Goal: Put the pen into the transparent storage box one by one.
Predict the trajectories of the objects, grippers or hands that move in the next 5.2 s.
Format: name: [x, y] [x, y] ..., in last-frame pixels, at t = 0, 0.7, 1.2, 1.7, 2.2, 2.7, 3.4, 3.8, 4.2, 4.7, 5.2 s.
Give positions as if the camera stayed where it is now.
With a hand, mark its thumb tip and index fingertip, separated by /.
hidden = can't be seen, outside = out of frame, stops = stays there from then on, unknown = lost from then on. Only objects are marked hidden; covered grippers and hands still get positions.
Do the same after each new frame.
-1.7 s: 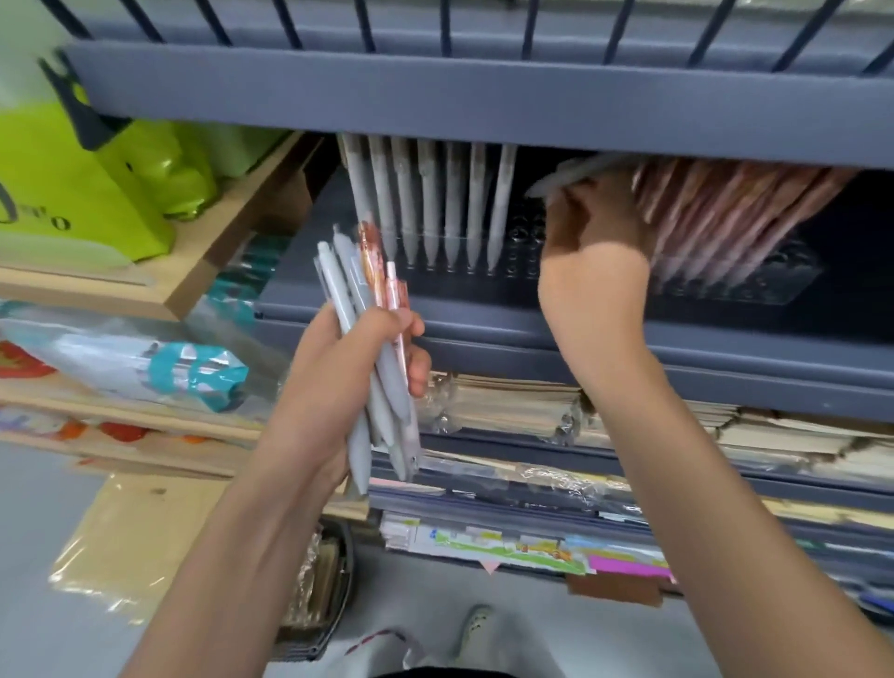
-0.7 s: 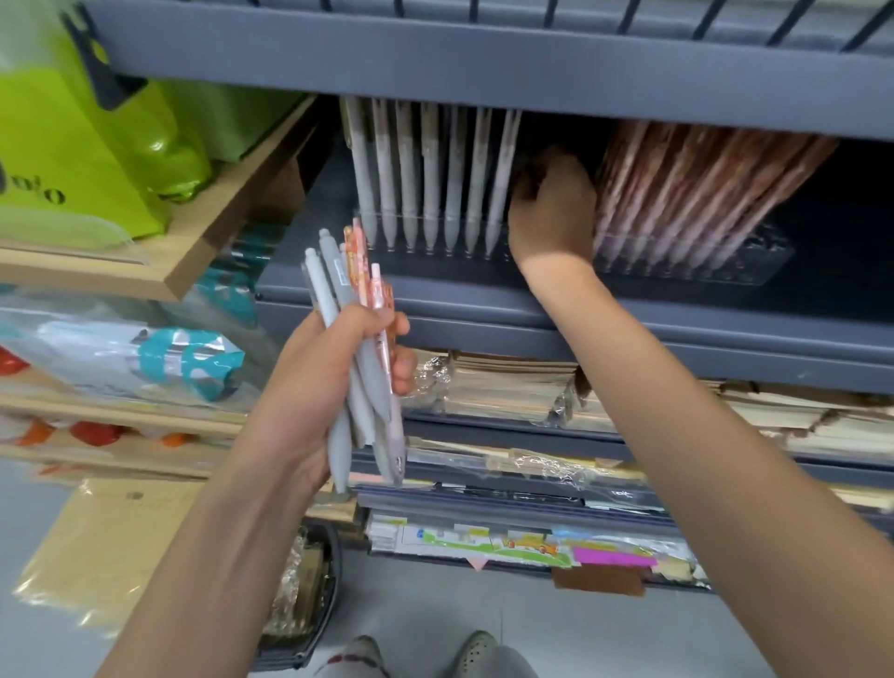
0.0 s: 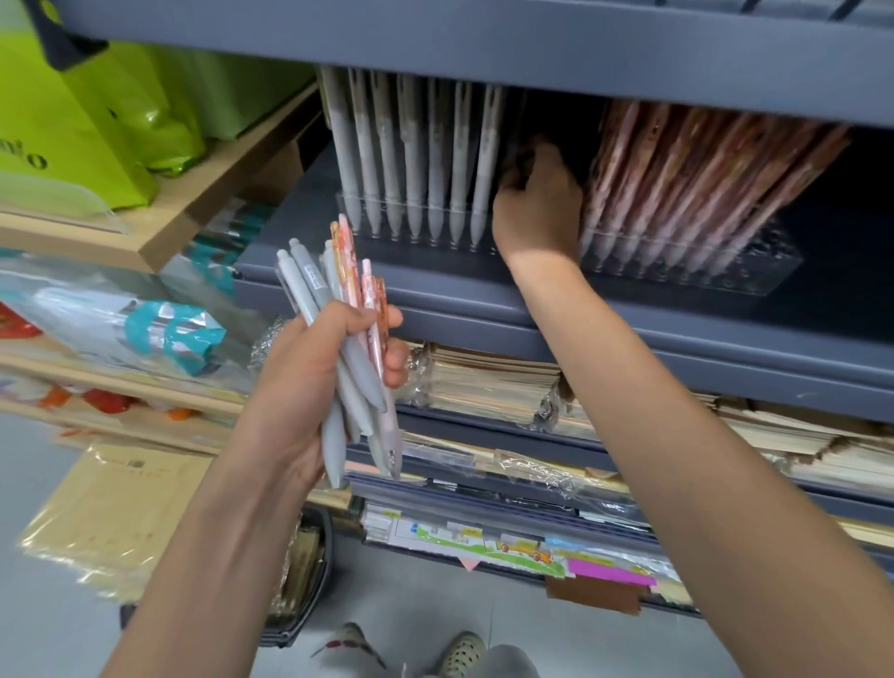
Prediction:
bunch of grey and pink pens: [349, 350] [350, 380] [337, 377] [392, 379] [512, 383] [538, 370] [504, 375] [504, 376] [507, 379] [511, 388] [546, 408]
pink patterned pen: [376, 347] [384, 374] [373, 371] [438, 368] [625, 322] outside [846, 172] [831, 178] [794, 182] hidden hidden
pink patterned pen: hidden hidden hidden [402, 309] [535, 322] [560, 304] [527, 309] [527, 311] [528, 312] [537, 326] [579, 346]
left hand: [379, 316]/[398, 313] [382, 337]/[388, 335] [367, 334]/[383, 330] [433, 351]/[429, 344] [552, 360]/[551, 357] [576, 333]/[595, 344] [542, 333]/[545, 322] [544, 333]/[542, 321] [544, 349]/[542, 341] [562, 353]/[552, 346] [612, 390]/[586, 358]
right hand: [527, 168]/[529, 141] [524, 163]/[523, 152] [527, 167]/[528, 152] [460, 293]/[450, 309] [651, 278]/[644, 297] outside [886, 175]/[830, 182] [875, 192]/[819, 185] [800, 178]/[789, 175] [790, 174]/[777, 175] [701, 270]/[685, 299]

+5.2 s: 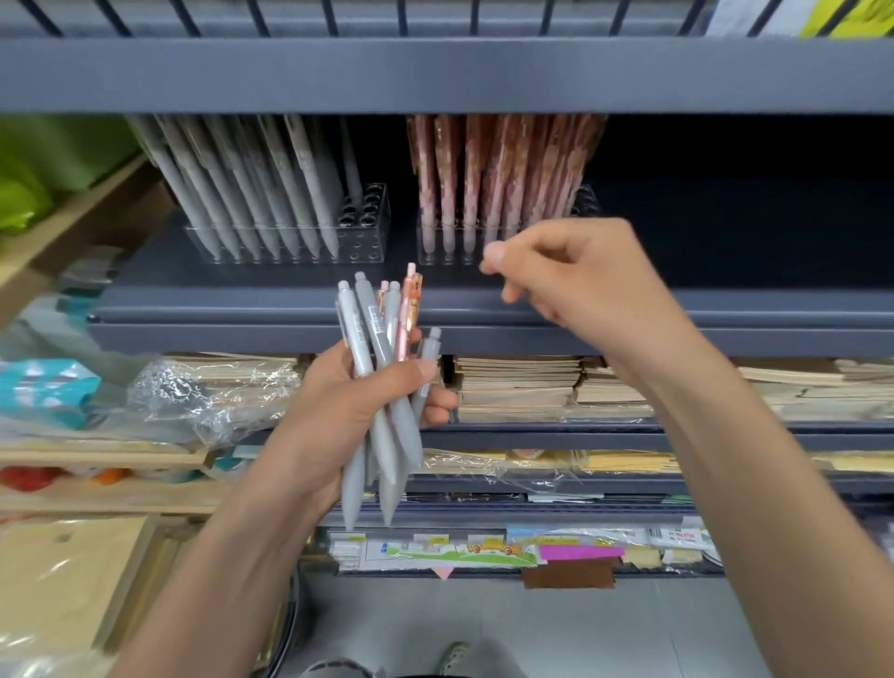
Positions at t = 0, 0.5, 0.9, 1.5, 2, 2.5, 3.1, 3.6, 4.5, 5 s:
bunch of grey and pink pens: [384, 394] [377, 400] [397, 402] [402, 389] [388, 389] [366, 397] [294, 400] [293, 398] [250, 393] [238, 388]
pink patterned pen: [407, 333] [412, 332] [487, 270] [634, 162] [585, 177] hidden hidden hidden hidden hidden
grey pen: [426, 375] [423, 379] [437, 383] [445, 365] [432, 365] [407, 373] [355, 365] [384, 306] [353, 159] [350, 162]
left hand: [433, 367]/[424, 343] [436, 384]/[427, 366] [440, 370]/[451, 354] [450, 347]/[448, 331] [434, 345]/[428, 325] [410, 352]/[407, 333] [349, 368]/[355, 350] [350, 370]/[345, 357] [274, 341]/[285, 330] [278, 334]/[271, 347]
right hand: [488, 249]/[486, 276] [421, 304]/[414, 309] [534, 229]/[517, 228] [668, 140]/[673, 128] [608, 131]/[613, 134] [507, 241]/[500, 244] [389, 301]/[383, 298] [373, 310]/[379, 309] [352, 143]/[376, 147] [352, 153]/[363, 142]

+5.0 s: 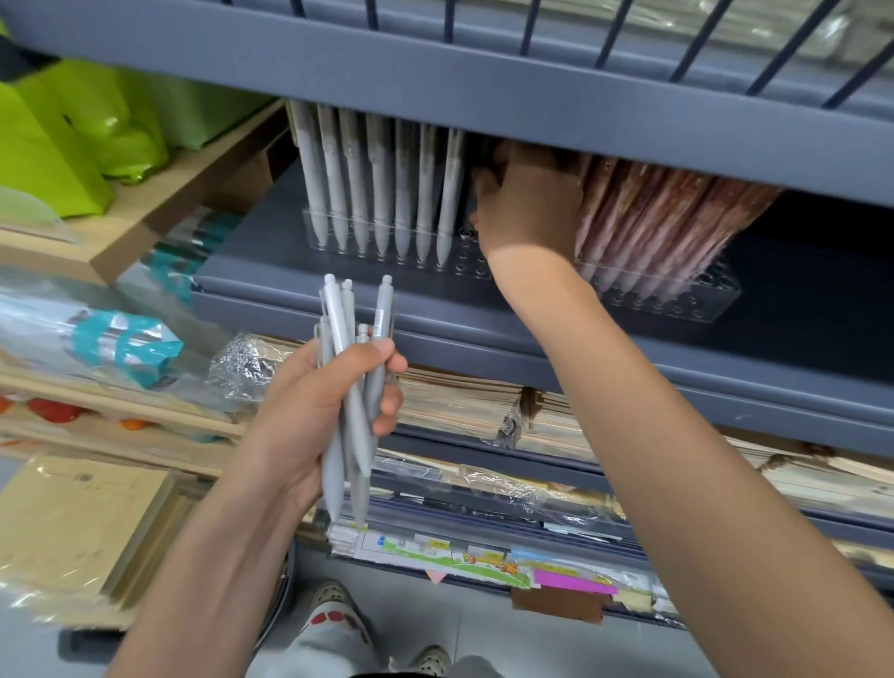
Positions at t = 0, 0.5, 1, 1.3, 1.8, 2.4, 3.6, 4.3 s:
bunch of grey and pink pens: [352, 396] [353, 405] [400, 420] [402, 436] [361, 421] [328, 430] [396, 452] [385, 425]
grey pen: [379, 352] [386, 366] [467, 359] [495, 332] [575, 205] [482, 183] [480, 190] [480, 190]
grey pen: hidden hidden hidden hidden hidden [346, 434] [441, 423] [563, 226]
left hand: [397, 345]/[391, 359] [391, 352]/[394, 362] [437, 370]/[453, 366] [438, 385]/[453, 386] [388, 377]/[403, 366] [359, 377]/[370, 389] [443, 404]/[461, 400] [426, 363]/[421, 384]
right hand: [489, 166]/[497, 154] [460, 240]/[452, 262] [486, 313]/[484, 331] [516, 284]/[519, 297] [573, 212]/[586, 210] [484, 168]/[502, 170] [460, 354]/[463, 365] [562, 216]/[553, 222]

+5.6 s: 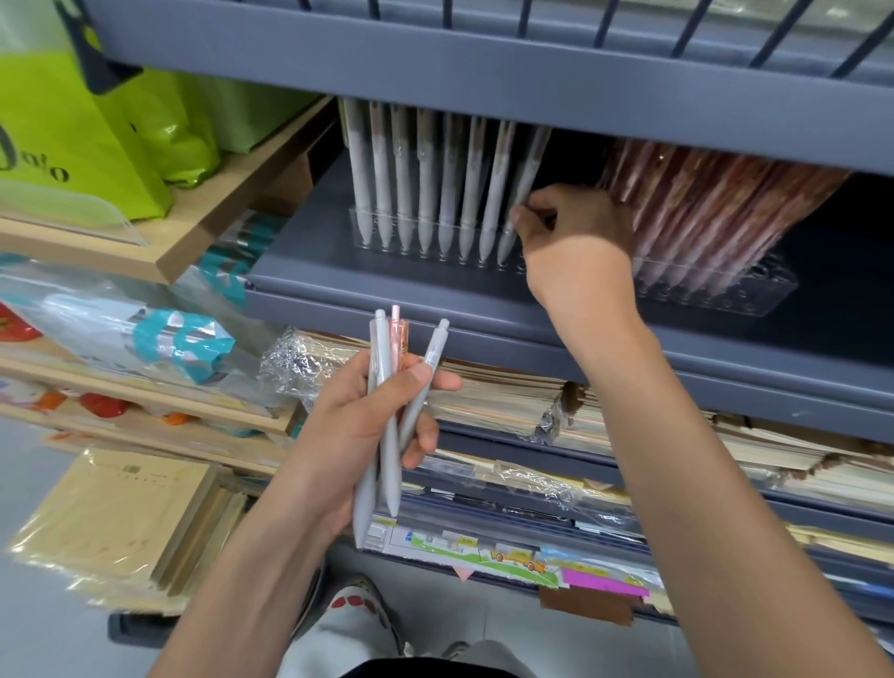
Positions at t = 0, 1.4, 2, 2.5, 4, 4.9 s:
bunch of grey and pink pens: [384, 424] [431, 448] [380, 429] [381, 409] [453, 443] [387, 412]
grey pen: [422, 387] [544, 304] [576, 159] hidden [564, 182] hidden
grey pen: [387, 412] [437, 436] [387, 411] [390, 391] [546, 336] [564, 161]
pink patterned pen: [397, 356] [452, 380] [399, 367] [406, 347] [480, 389] [401, 370]
grey pen: hidden hidden [367, 450] [369, 433] [440, 466] [375, 432]
left hand: [427, 367]/[421, 368] [483, 384]/[479, 398] [383, 383]/[401, 371] [391, 371]/[424, 347] [475, 389]/[488, 405] [400, 363]/[418, 358]
right hand: [520, 198]/[520, 209] [511, 351]/[509, 341] [574, 194]/[577, 183] [566, 196]/[559, 184] [524, 344]/[525, 349] [573, 168]/[580, 170]

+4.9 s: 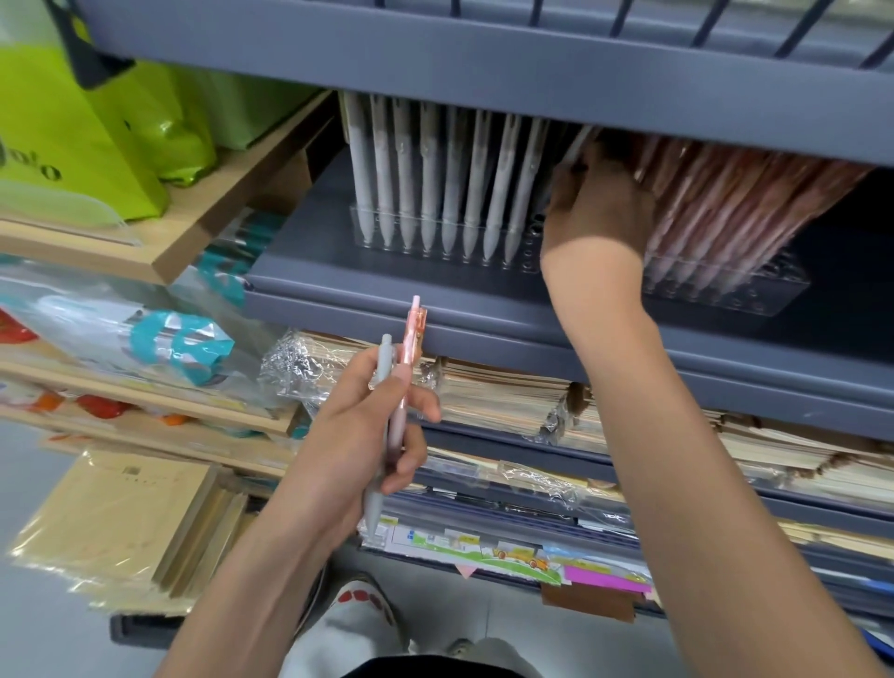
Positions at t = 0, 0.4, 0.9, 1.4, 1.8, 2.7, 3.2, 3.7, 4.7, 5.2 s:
grey pen: [570, 157] [555, 159] [553, 178] [553, 178] [553, 178] [553, 178] [553, 178] [553, 178] hidden hidden
pink patterned pen: [405, 372] [406, 357] [414, 365] [556, 349] [838, 309] [799, 227] [824, 238] hidden hidden hidden
grey pen: [379, 436] [370, 420] [375, 423] [453, 446] [535, 455] [562, 415] [570, 377] [537, 314] [553, 179] [551, 181]
left hand: [404, 365]/[422, 360] [402, 349]/[413, 363] [401, 363]/[407, 382] [479, 396]/[498, 410] [551, 392]/[584, 394] [557, 377]/[597, 373] [556, 385]/[566, 363] [509, 343]/[523, 314] [482, 333]/[468, 290] [485, 329]/[471, 291]
right hand: [580, 163]/[586, 166] [564, 165]/[569, 167] [553, 204]/[527, 203] [587, 294]/[575, 318] [808, 307]/[809, 300] [808, 230]/[815, 232] [793, 265]/[777, 263] [573, 280]/[572, 292] [589, 143]/[578, 177] [549, 174]/[555, 173]

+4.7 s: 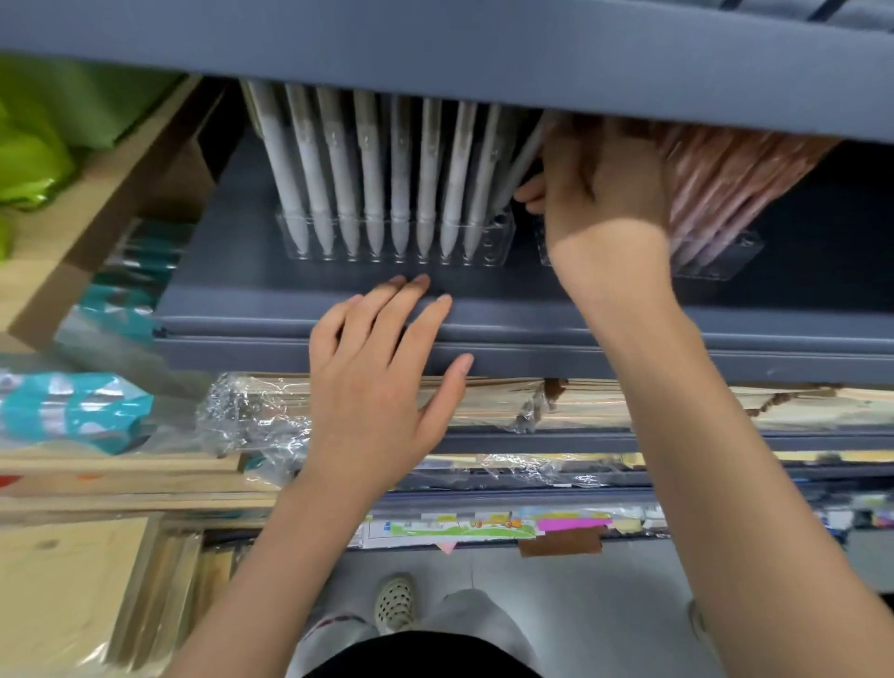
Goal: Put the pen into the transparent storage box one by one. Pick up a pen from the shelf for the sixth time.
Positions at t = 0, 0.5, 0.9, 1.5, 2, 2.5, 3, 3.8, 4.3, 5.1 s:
left hand: [458, 343]/[433, 295] [461, 339]/[436, 296] [462, 343]/[439, 299] [423, 402]/[458, 398] [409, 593]/[408, 596] [567, 598]/[571, 606] outside outside outside outside
right hand: [556, 119]/[541, 158] [507, 155]/[511, 152] [508, 156]/[512, 161] [655, 391]/[638, 385] outside outside outside outside outside outside

